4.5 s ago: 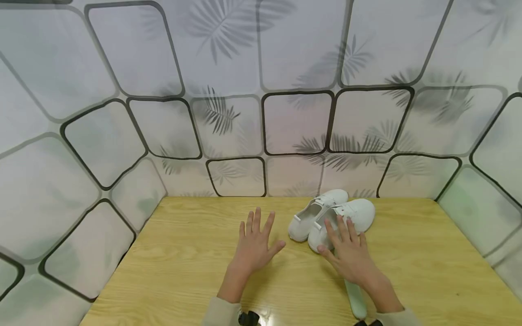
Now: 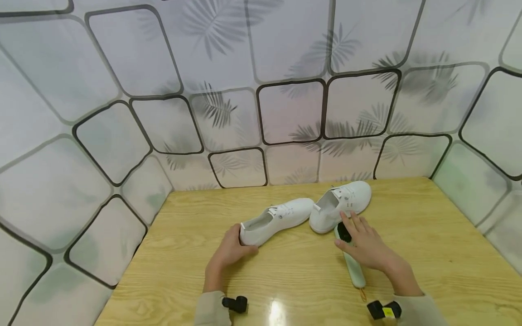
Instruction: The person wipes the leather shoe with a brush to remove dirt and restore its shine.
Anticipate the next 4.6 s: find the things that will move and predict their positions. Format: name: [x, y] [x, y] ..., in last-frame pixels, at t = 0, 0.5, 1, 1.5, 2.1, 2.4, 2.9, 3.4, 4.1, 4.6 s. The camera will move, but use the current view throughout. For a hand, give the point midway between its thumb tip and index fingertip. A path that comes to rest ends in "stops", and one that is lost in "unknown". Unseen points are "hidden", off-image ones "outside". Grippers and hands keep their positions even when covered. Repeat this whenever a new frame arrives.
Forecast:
white leather shoe: [277, 219] [269, 225] [261, 234] [263, 242] [278, 248] [280, 248] [280, 249] [280, 249] [284, 245] [284, 241]
left hand: [254, 238] [243, 243] [232, 246] [232, 250] [246, 252] stops
right hand: [338, 226] [347, 224] [349, 226] [349, 227] [349, 228] [343, 228] [347, 226] [349, 235] [352, 245] [351, 253]

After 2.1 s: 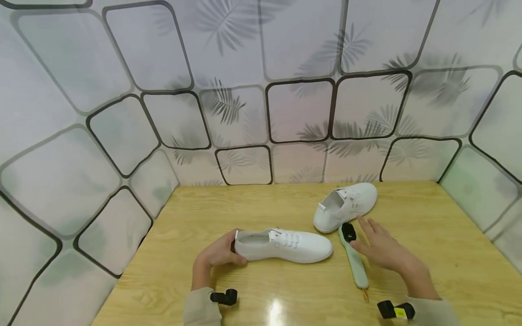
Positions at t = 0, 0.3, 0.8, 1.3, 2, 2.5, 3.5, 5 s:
white leather shoe: [281, 245] [284, 246] [284, 246] [284, 246] [288, 242] [288, 238] [297, 236] [298, 230]
light green shoe brush: [353, 255] [353, 255] [353, 255] [353, 255] [353, 255] [350, 256] [360, 266] [274, 240]
left hand: [249, 248] [250, 250] [253, 249] [252, 251] [254, 250] [253, 247] [263, 241] [263, 240]
right hand: [353, 228] [347, 229] [352, 227] [353, 235] [356, 246] [355, 254] [362, 266] [276, 237]

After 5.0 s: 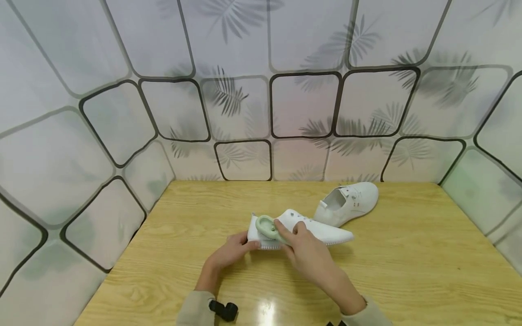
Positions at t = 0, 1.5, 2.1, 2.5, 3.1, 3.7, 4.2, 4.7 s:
light green shoe brush: [278, 235] [286, 233] [270, 232] [270, 233] [265, 233] [271, 237] [275, 240] [276, 240]

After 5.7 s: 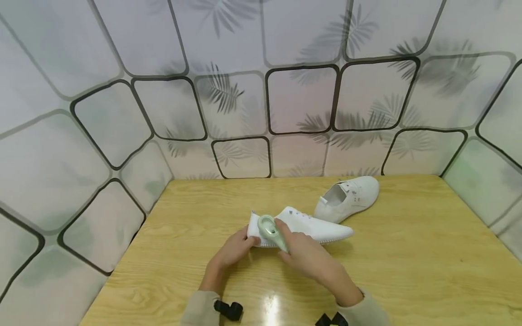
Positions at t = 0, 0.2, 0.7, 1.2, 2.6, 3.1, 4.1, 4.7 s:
light green shoe brush: [277, 237] [289, 236] [288, 239] [282, 237] [286, 236] [287, 236] [296, 237] [298, 237]
right hand: [278, 235] [286, 234] [285, 237] [281, 236] [288, 238] [289, 236] [297, 239] [297, 238]

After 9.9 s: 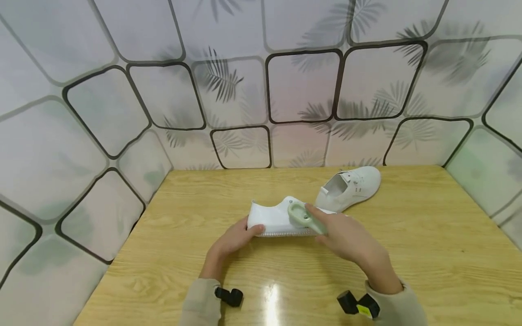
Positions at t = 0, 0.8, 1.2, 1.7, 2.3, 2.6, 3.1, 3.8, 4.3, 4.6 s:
light green shoe brush: [312, 223] [306, 226] [315, 221] [318, 220] [315, 221] [323, 224] [325, 224] [325, 219] [329, 216] [338, 221]
right hand: [307, 222] [303, 224] [311, 218] [313, 219] [313, 219] [319, 221] [322, 222] [323, 218] [326, 216] [333, 220]

